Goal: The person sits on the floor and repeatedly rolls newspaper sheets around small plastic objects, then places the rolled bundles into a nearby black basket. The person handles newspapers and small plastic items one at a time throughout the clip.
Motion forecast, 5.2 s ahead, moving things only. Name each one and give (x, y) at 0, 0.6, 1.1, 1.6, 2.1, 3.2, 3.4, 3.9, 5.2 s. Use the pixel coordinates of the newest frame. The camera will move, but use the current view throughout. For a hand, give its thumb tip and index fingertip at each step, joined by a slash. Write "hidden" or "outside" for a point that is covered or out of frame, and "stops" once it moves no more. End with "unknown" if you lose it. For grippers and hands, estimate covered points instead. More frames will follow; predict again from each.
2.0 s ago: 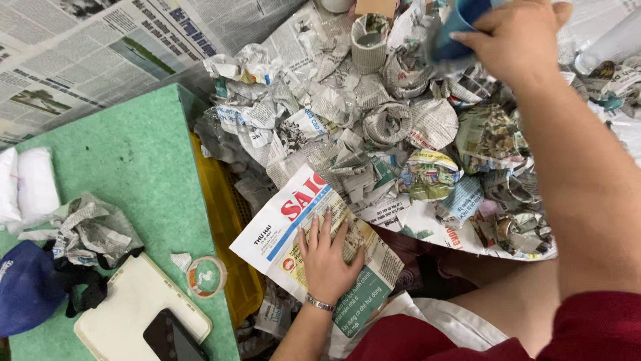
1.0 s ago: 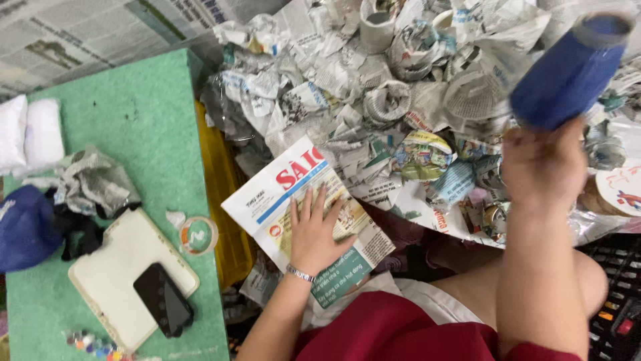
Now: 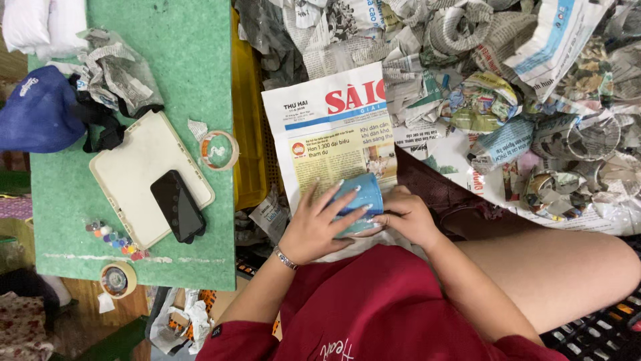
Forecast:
blue ceramic vase: (356, 204) (361, 189) (361, 176) (374, 156) hidden hidden hidden hidden hidden
newspaper sheet with red masthead: (333, 150) (334, 144) (336, 144) (343, 142) (350, 153) (351, 155) (353, 158) (363, 187) (434, 214)
left hand: (352, 246)/(364, 207) (349, 215)/(362, 177) (354, 220)/(348, 189) (360, 196)/(359, 157) (361, 199)/(348, 156) (352, 190)/(343, 146) (348, 187)/(343, 140) (346, 182)/(361, 162) (428, 258)/(446, 227)
right hand: (374, 227)/(373, 208) (379, 207)/(380, 199) (374, 180)/(381, 183) (383, 172)/(385, 161) (376, 203)/(360, 161) (377, 192)/(368, 147) (376, 187)/(364, 142) (377, 189)/(374, 171) (457, 246)/(459, 237)

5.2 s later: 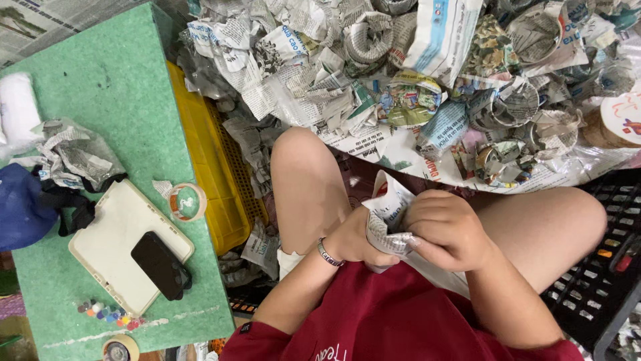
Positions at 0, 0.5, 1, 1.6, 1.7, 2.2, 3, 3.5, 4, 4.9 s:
newspaper sheet with red masthead: (387, 216) (390, 204) (392, 191) (399, 195) (397, 204) (401, 207) (404, 219) (407, 217) (404, 197) (427, 165)
left hand: (394, 259)/(406, 224) (407, 236)/(390, 190) (405, 217)/(381, 179) (407, 214)/(388, 180) (410, 222)/(394, 183) (410, 228)/(398, 188) (408, 241)/(404, 195) (411, 239)/(407, 194) (407, 225)/(396, 178) (411, 223)/(398, 162)
right hand: (410, 243)/(410, 234) (400, 228)/(411, 213) (400, 212)/(432, 193) (394, 208)/(408, 209) (396, 217)/(408, 216) (393, 236)/(402, 217) (399, 249)/(411, 241) (404, 239)/(416, 240) (414, 231)/(439, 193) (411, 203)/(457, 197)

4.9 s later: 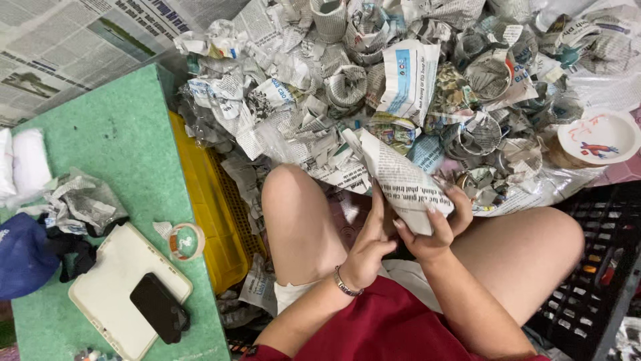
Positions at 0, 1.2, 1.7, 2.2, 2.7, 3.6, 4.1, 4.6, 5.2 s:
newspaper sheet with red masthead: (403, 183) (324, 233) (318, 232) (320, 241) (307, 236) (353, 229) (355, 211) (352, 202) (291, 23)
left hand: (394, 238)/(377, 182) (335, 246)/(323, 220) (339, 242)/(311, 208) (337, 245)/(318, 212) (334, 251)/(284, 205) (340, 230)/(337, 207) (371, 249)/(343, 195) (361, 214)/(351, 184) (311, 46)/outside
right hand: (392, 219)/(432, 210) (316, 234)/(307, 226) (316, 241)/(311, 222) (317, 254)/(297, 229) (302, 244)/(299, 226) (346, 203)/(355, 214) (369, 191)/(363, 198) (375, 172)/(360, 159) (419, 196)/(409, 189)

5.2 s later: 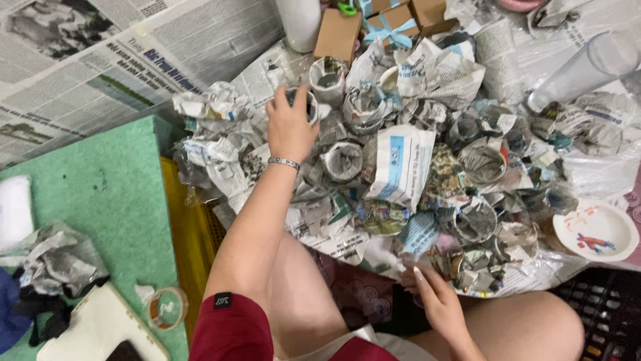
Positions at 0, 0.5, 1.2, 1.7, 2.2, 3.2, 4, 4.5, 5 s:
newspaper sheet with red masthead: (301, 105) (320, 113) (315, 122) (321, 121) (321, 121) (321, 121) (321, 121) (321, 121) hidden
newspaper piece with blue stripe: (401, 165) (401, 165) (401, 165) (407, 183) (400, 314) (448, 312) (285, 284) (283, 270) (292, 289)
small white painted dish: (595, 232) (595, 232) (595, 232) (595, 232) (595, 232) (595, 232) (593, 214) (612, 218) (567, 243)
left hand: (318, 127)/(307, 87) (332, 134)/(333, 97) (324, 126)/(310, 102) (418, 222)/(414, 201) outside outside (305, 334)/(322, 307) (313, 327)/(326, 305) (312, 351)/(325, 338)
right hand: (418, 276)/(407, 266) (420, 270)/(407, 268) (416, 290)/(411, 275) (455, 304)/(451, 278) (446, 306)/(420, 287) (512, 294)/(464, 263) (558, 242)/(599, 215) (602, 259)/(601, 233) (524, 269)/(522, 259)

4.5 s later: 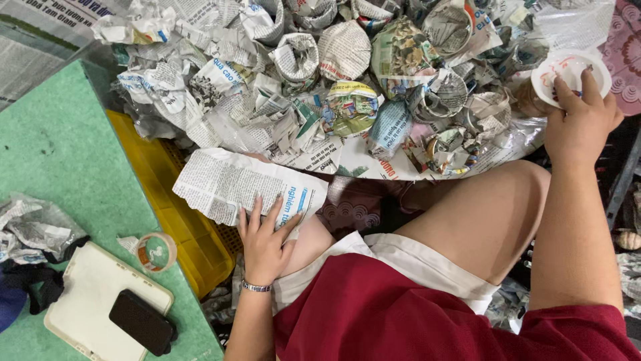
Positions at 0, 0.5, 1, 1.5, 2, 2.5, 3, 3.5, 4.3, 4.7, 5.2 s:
newspaper piece with blue stripe: (250, 191) (265, 207) (260, 199) (271, 204) (275, 202) (274, 200) (270, 205) (280, 212) (281, 220) (280, 223) (278, 211)
small white painted dish: (571, 78) (520, 99) (278, 226) (275, 213) (276, 212) (276, 214) (272, 211) hidden hidden hidden hidden
left hand: (293, 239)/(301, 216) (295, 258)/(305, 244) (300, 262)/(299, 255) (274, 226)/(262, 221) (275, 220)/(220, 210) (273, 222)/(234, 208) (269, 223)/(238, 203) (273, 229)/(271, 220) (290, 238)/(281, 222) (296, 248)/(267, 211) (248, 246)/(233, 210)
right hand: (561, 120)/(560, 93) (482, 134)/(479, 124) (303, 231)/(278, 237) (329, 212)/(314, 194) (332, 238)/(321, 229) (314, 226)/(316, 231) (306, 236)/(285, 232) (311, 233)/(286, 230) (298, 210)/(277, 205) (301, 245)/(274, 217) (306, 220)/(291, 212)

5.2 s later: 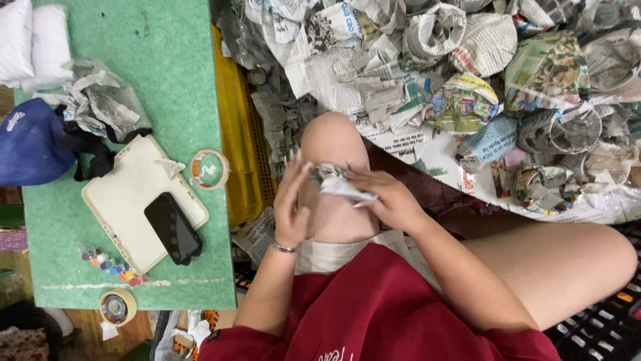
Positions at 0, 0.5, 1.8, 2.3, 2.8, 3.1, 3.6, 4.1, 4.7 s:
newspaper piece with blue stripe: (340, 183) (383, 209) (397, 204) (419, 203) (431, 167) (449, 128) (509, 52) (480, 47) (508, 36)
left hand: (315, 205)/(312, 165) (377, 190)/(371, 179) (386, 176)/(380, 193) (412, 174)/(397, 193) (417, 146)/(403, 131) (442, 167)/(426, 98) (446, 132)/(436, 83) (437, 120)/(436, 87) (433, 125)/(437, 110)
right hand: (365, 203)/(354, 190) (396, 214)/(386, 210) (419, 184)/(408, 190) (438, 180)/(420, 184) (441, 160)/(439, 147) (463, 130)/(461, 115) (526, 51)/(529, 48) (483, 35)/(512, 27) (557, 95)/(600, 64)

